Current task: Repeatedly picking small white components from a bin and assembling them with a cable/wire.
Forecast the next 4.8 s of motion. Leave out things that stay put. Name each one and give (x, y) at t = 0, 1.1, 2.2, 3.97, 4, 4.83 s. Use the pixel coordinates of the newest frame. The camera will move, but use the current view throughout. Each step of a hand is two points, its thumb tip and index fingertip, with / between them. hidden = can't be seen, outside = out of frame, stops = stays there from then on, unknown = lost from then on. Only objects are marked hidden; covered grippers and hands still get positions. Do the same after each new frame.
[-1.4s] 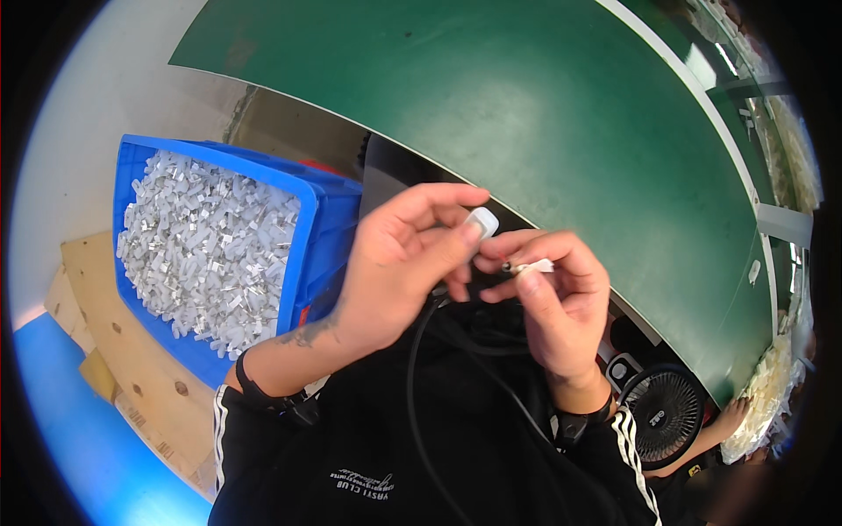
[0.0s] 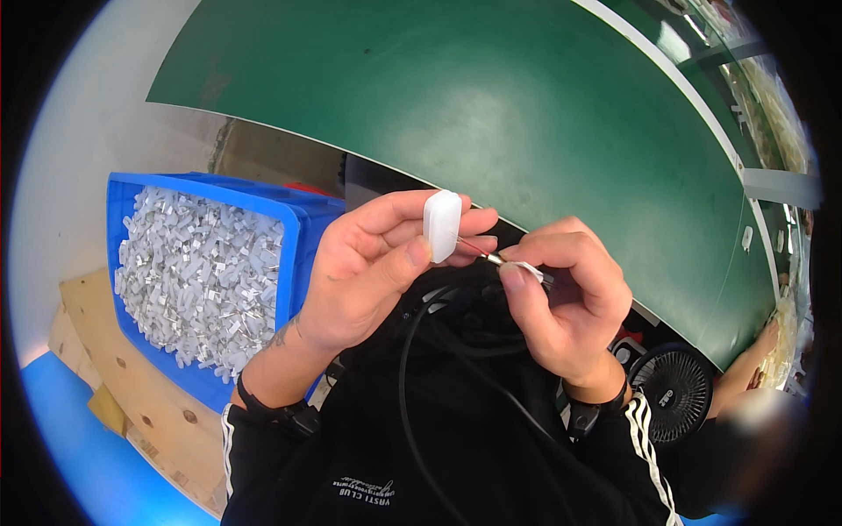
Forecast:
white plastic housing: (442, 225) (433, 237) (467, 269) (434, 335) (431, 332) (581, 221)
small white wired component: (518, 268) (502, 291) (503, 291) hidden hidden hidden
left hand: (421, 242)/(455, 188) (431, 257)/(454, 201) (456, 292)/(464, 240) (485, 332)/(493, 296) (486, 331)/(495, 297) outside/(244, 520)
right hand: (506, 267)/(518, 259) (514, 286)/(517, 272) (512, 289)/(510, 268) (505, 318)/(508, 304) (506, 318)/(509, 305) (623, 202)/(621, 190)

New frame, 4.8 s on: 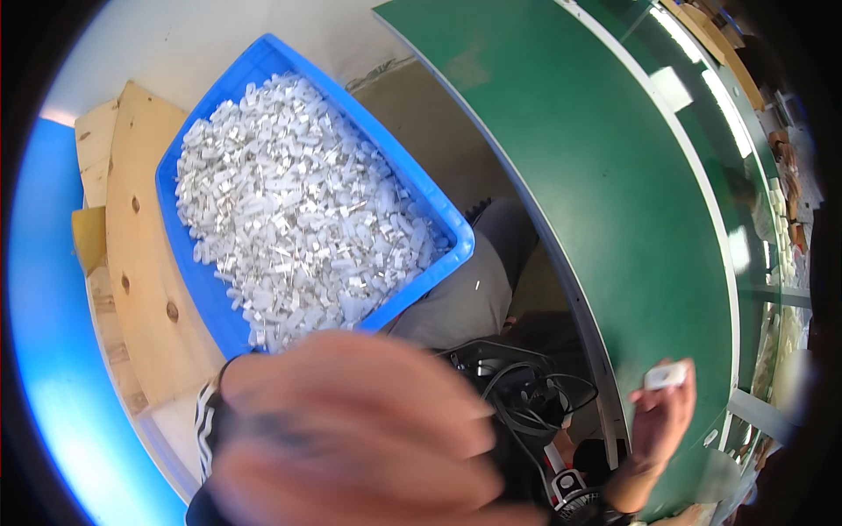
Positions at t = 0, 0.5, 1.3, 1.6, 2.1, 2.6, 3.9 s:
white plastic housing: (666, 376) (741, 203) (749, 221) (755, 241) (755, 241) (755, 241) hidden
small white wired component: hidden hidden hidden hidden (470, 329) (538, 341) (534, 350)
left hand: outside (254, 221)/(261, 208) (348, 195)/(356, 188) (355, 196)/(356, 191) (441, 336)/(459, 339) (489, 361)/(499, 346) (496, 349)/(501, 343)
right hand: (677, 375)/(675, 366) (744, 201)/(742, 204) (701, 413)/(708, 384) (538, 370)/(525, 348) (476, 331)/(465, 338) (538, 346)/(540, 332) (526, 347)/(525, 346)

